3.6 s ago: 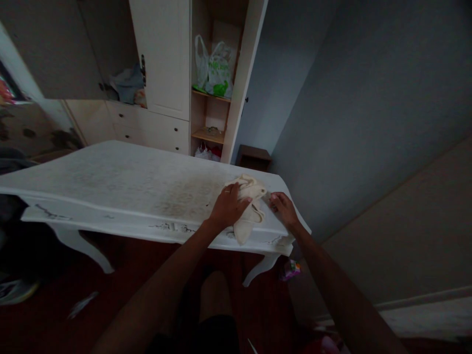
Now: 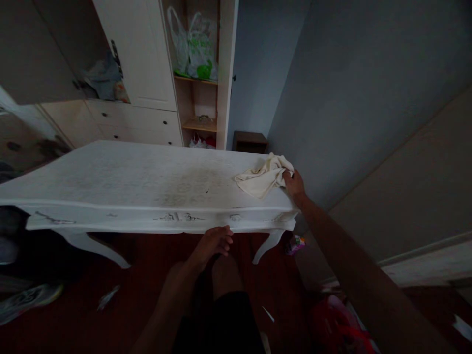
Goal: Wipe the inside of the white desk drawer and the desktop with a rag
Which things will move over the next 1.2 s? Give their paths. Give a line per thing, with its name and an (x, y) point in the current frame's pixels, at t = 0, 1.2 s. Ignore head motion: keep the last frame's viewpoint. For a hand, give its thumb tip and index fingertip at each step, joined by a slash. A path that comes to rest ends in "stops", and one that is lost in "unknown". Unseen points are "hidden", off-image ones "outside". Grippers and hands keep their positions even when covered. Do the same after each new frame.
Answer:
left hand: (230, 228)/(232, 235) (236, 234)/(244, 239)

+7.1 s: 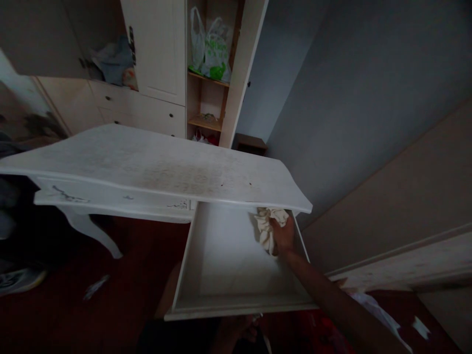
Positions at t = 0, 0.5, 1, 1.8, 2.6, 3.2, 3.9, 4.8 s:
cream rag: (268, 227) (239, 229) (203, 232) (193, 283) (258, 287) (283, 263) (263, 224) (257, 250)

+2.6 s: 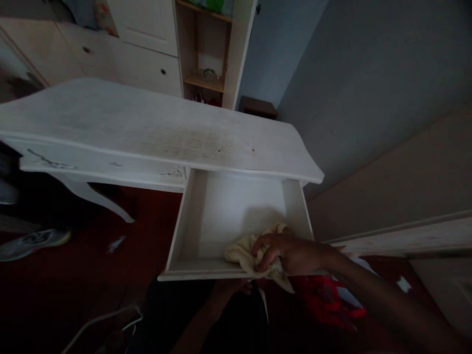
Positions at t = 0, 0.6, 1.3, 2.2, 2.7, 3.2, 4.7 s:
cream rag: (254, 255) (283, 233) (265, 195) (256, 220) (254, 210) (256, 198) (210, 242)
white desk drawer: (240, 224) (231, 230) (231, 231) (229, 228) (228, 229) (237, 230) (246, 223)
right hand: (284, 263)/(256, 277) (294, 257)/(293, 263) (271, 201)/(263, 206) (252, 233)/(270, 206) (250, 219)/(260, 198) (250, 198)/(259, 187) (216, 257)/(198, 257)

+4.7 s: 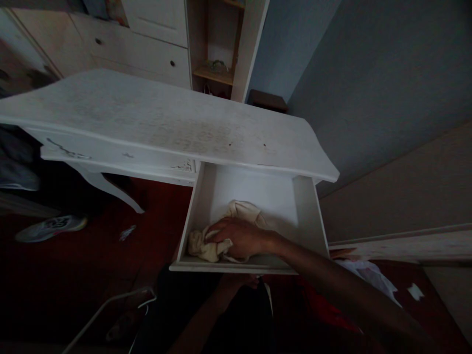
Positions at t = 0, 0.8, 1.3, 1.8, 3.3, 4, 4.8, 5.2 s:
cream rag: (219, 236) (278, 239) (279, 202) (259, 192) (307, 133) (274, 142) (282, 139) (284, 140)
white desk drawer: (254, 218) (251, 223) (250, 222) (252, 220) (254, 223) (251, 224) (246, 225) (253, 221)
left hand: (255, 272)/(257, 276) (256, 277)/(253, 283) (256, 274)/(258, 279) (256, 272)/(260, 274) (254, 274)/(256, 273) (252, 264)/(253, 259) (250, 271)/(257, 275) (247, 271)/(259, 282)
right hand: (225, 250)/(207, 250) (291, 244)/(278, 244) (286, 189)/(290, 182) (270, 174)/(279, 168) (325, 98)/(324, 79) (283, 156)/(279, 133) (291, 139)/(296, 127) (291, 141)/(297, 128)

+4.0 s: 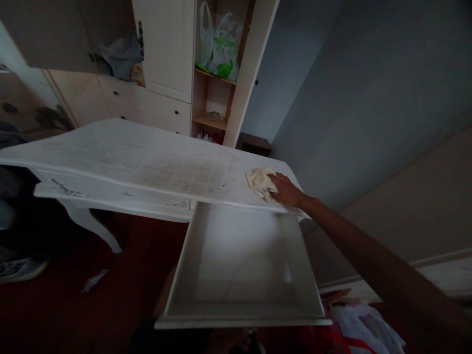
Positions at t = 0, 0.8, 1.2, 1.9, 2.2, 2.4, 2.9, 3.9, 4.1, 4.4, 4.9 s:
white desk drawer: (243, 265) (237, 266) (245, 261) (248, 260) (247, 250) (246, 242) (242, 222) (242, 217) stops
left hand: (245, 317)/(247, 310) (244, 325)/(252, 331) (241, 325)/(254, 340) (253, 315)/(262, 322) (251, 292)/(259, 302) (251, 272)/(258, 278) (245, 226)/(252, 237) (244, 209)/(251, 221) (252, 216)/(249, 220) (206, 168)/(208, 170) (171, 152)/(182, 151)
right hand: (270, 196)/(266, 176) (276, 183)/(279, 172) stops

